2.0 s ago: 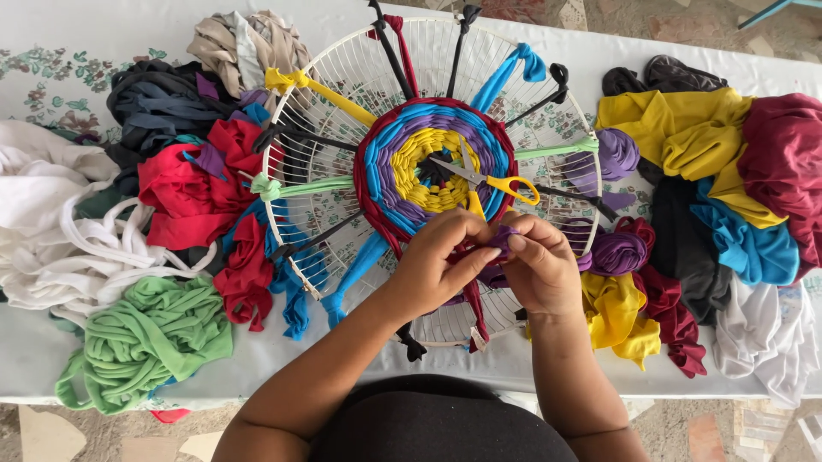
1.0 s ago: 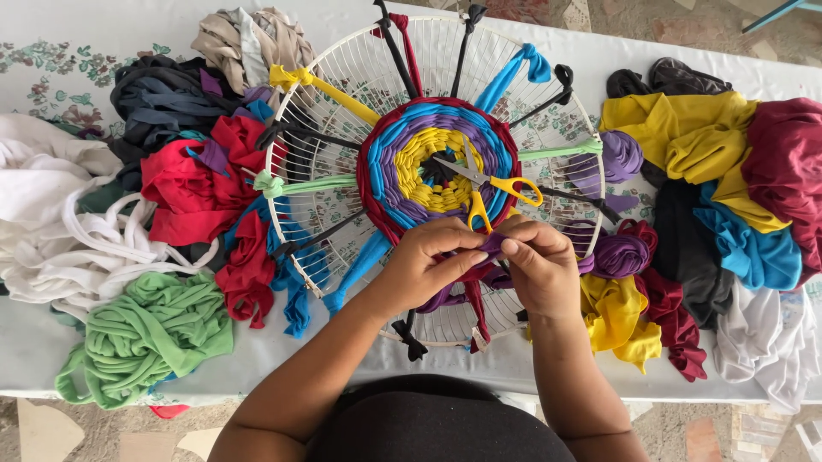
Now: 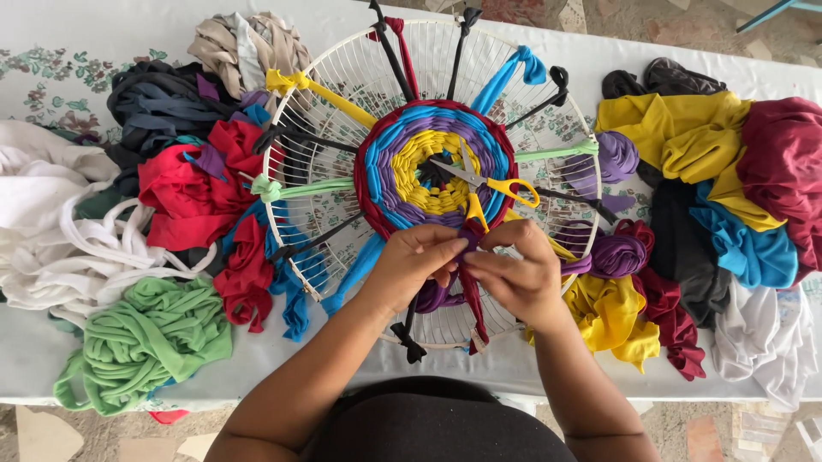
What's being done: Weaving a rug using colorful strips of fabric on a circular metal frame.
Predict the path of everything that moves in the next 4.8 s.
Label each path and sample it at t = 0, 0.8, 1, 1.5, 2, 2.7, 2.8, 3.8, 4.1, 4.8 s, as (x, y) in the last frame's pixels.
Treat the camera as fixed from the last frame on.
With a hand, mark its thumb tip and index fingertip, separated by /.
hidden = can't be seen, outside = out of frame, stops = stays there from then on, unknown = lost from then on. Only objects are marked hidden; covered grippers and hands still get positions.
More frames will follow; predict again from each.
yellow-handled scissors: (484, 182) (506, 228) (502, 264) (502, 279) (495, 277) (495, 272) (494, 272) (491, 204) (485, 198) (485, 198)
purple fabric strip: (441, 287) (438, 280) (440, 280) (439, 281) (440, 282) (443, 287) (443, 287) (439, 282) (438, 284) (480, 270)
maroon fabric strip: (462, 255) (448, 195) (450, 191) (453, 196) (458, 195) (469, 199) (470, 199) (453, 243) (460, 244) (478, 210)
left hand: (457, 241)/(463, 241) (450, 226)/(452, 207) (449, 223)/(451, 206) (454, 227)/(454, 208) (460, 231)/(460, 206) (469, 238)/(468, 210) (470, 239)/(467, 210) (451, 232)/(459, 209) (459, 224)/(467, 212) (440, 292)/(447, 281)
right hand: (468, 271)/(470, 256) (523, 277)/(517, 260) (516, 301)/(511, 262) (515, 304)/(499, 277) (502, 308)/(493, 276) (500, 303)/(493, 270) (500, 303)/(494, 270) (500, 225)/(501, 200) (475, 230)/(481, 210) (532, 174)/(534, 175)

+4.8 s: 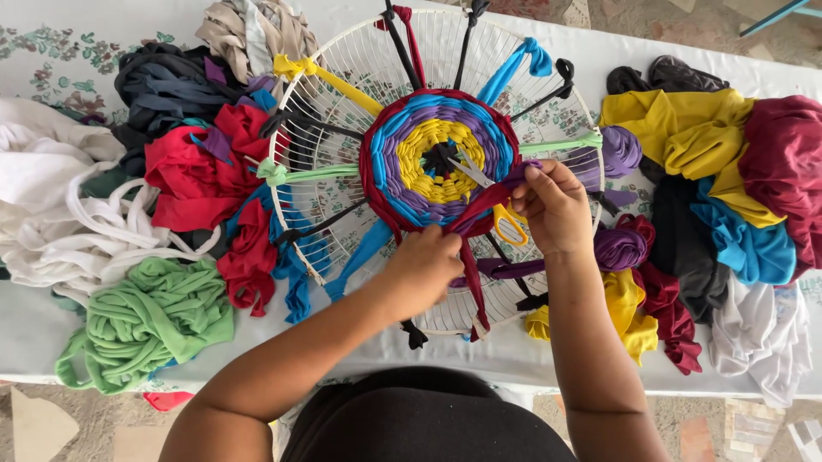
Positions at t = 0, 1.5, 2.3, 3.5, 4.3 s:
purple fabric strip: (482, 266) (416, 192) (462, 206) (444, 188) (422, 195)
maroon fabric strip: (480, 205) (422, 260) (440, 245) (450, 241) hidden
left hand: (441, 287)/(448, 276) (401, 199)/(385, 183) (403, 197)/(412, 194) (287, 152)/(322, 139) (391, 200)/(393, 179)
right hand: (535, 170)/(537, 171) (424, 260)/(420, 249) (494, 218)/(488, 209) (549, 182)/(537, 183) (426, 263)/(423, 253)

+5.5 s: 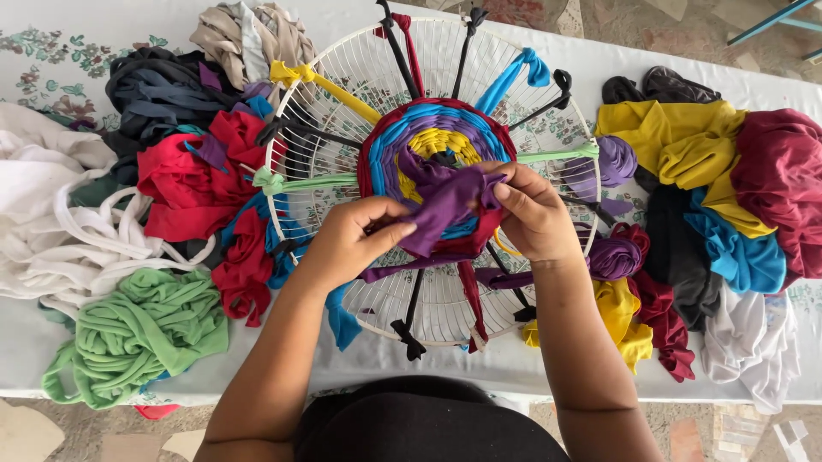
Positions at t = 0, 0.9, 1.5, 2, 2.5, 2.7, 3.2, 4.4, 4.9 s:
purple fabric strip: (443, 201) (389, 203) (426, 191) (325, 175) (345, 175) (366, 178) (432, 150) (409, 199) (392, 195)
maroon fabric strip: (478, 236) (486, 231) (482, 237) (496, 225) (499, 220) (483, 234) (426, 246) (422, 246) (478, 251)
left hand: (411, 232)/(411, 222) (291, 153)/(290, 131) (381, 207)/(370, 195) (229, 148)/(254, 145) (301, 147)/(264, 106) (314, 145)/(276, 89) (403, 153)/(376, 65) (426, 113)/(443, 84) (356, 203)/(333, 184)
right hand: (502, 185)/(491, 179) (542, 172)/(532, 170) (483, 205)/(487, 199) (580, 163)/(569, 160) (562, 181)/(551, 169) (494, 200)/(494, 202) (442, 226)/(438, 220) (444, 243)/(444, 232) (520, 231)/(515, 223)

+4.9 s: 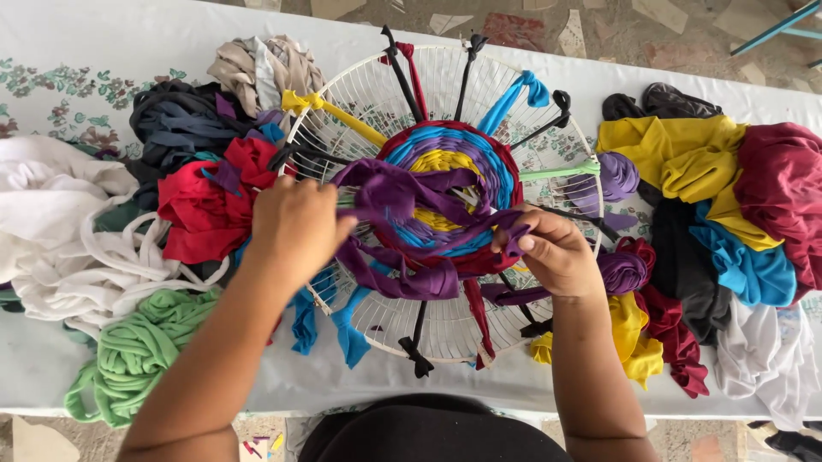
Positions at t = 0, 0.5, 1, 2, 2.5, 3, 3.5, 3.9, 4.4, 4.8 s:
purple fabric strip: (398, 209) (387, 209) (388, 204) stops
maroon fabric strip: (483, 262) (484, 268) (500, 249) (485, 269) (480, 267) (477, 263) (484, 265) (472, 268) (465, 267) (463, 267)
left hand: (364, 217)/(342, 200) (478, 253)/(491, 232) (452, 287)/(454, 287) (475, 260)/(472, 239) (472, 245)/(473, 234) (463, 242)/(469, 226) (479, 259)/(475, 244) (469, 254)/(463, 241) (460, 258)/(454, 249) (450, 260)/(451, 253)
right hand: (524, 241)/(519, 234) (522, 243)/(512, 237) (556, 216)/(551, 211) (491, 259)/(491, 254) (492, 248)/(495, 242) (495, 242)/(500, 240) (493, 247)/(490, 237) (483, 252)/(474, 244) (470, 258)/(477, 251) (472, 262)/(475, 256)

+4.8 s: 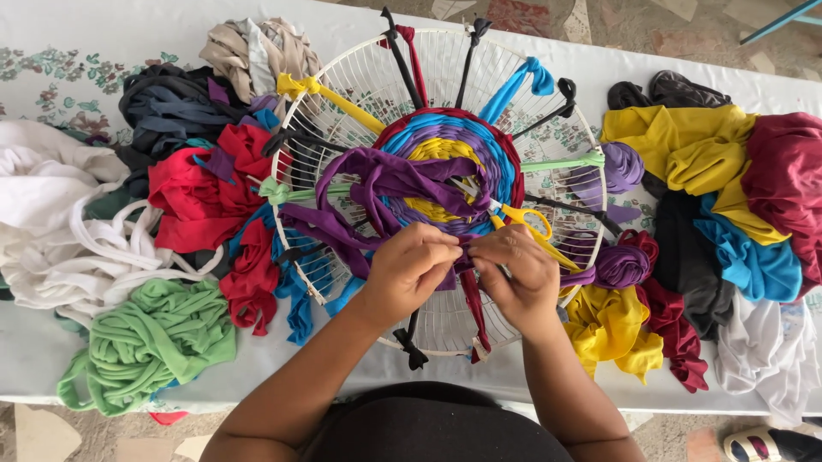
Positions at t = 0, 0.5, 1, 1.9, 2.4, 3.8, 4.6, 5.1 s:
purple fabric strip: (381, 199) (383, 200) (382, 200) (379, 199) (410, 204) (406, 216) (373, 200) (340, 215)
maroon fabric strip: (464, 263) (463, 270) (477, 263) (460, 267) (464, 246) (490, 239) (505, 229) (476, 254)
left hand: (450, 256)/(452, 249) (450, 277)/(454, 267) (464, 268)/(466, 259) (456, 250)/(463, 257) (408, 213)/(408, 227) (388, 214)/(382, 184) (315, 172)/(307, 150) (489, 214)/(472, 240)
right hand: (472, 259)/(476, 252) (466, 261)/(464, 253) (495, 240)/(485, 237) (473, 257)/(478, 250) (686, 211)/(675, 218) (569, 204)/(556, 215) (621, 201)/(602, 207) (492, 235)/(496, 235)

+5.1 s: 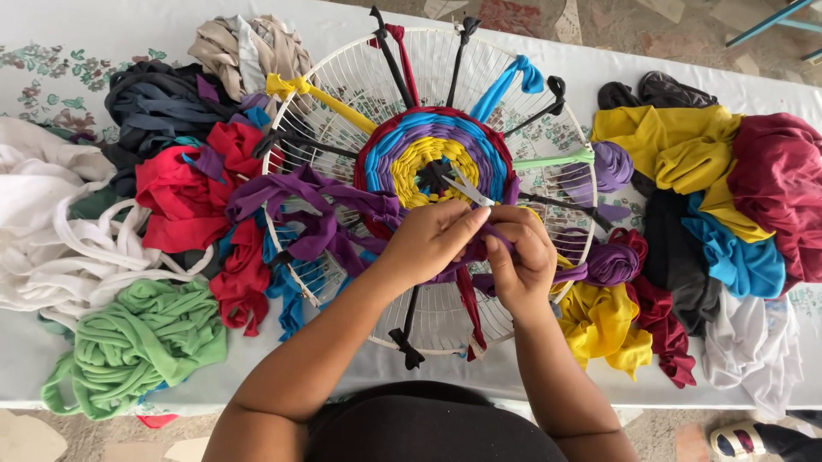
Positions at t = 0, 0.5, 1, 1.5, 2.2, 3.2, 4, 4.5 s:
maroon fabric strip: (473, 253) (474, 249) (471, 248) (475, 253) (476, 260) (483, 257) (477, 273) (479, 279)
left hand: (485, 214)/(468, 240) (467, 214)/(449, 232) (448, 217)/(428, 228) (474, 250)/(461, 230) (481, 255)/(461, 250) (480, 269)/(475, 252) (476, 263)/(471, 250) (469, 274)/(475, 268)
right hand: (488, 234)/(492, 234) (554, 222)/(535, 229) (521, 219)/(535, 191) (493, 237)/(497, 229) (480, 256)/(492, 253) (485, 265)/(497, 260) (486, 269)/(490, 264) (492, 278)/(499, 272)

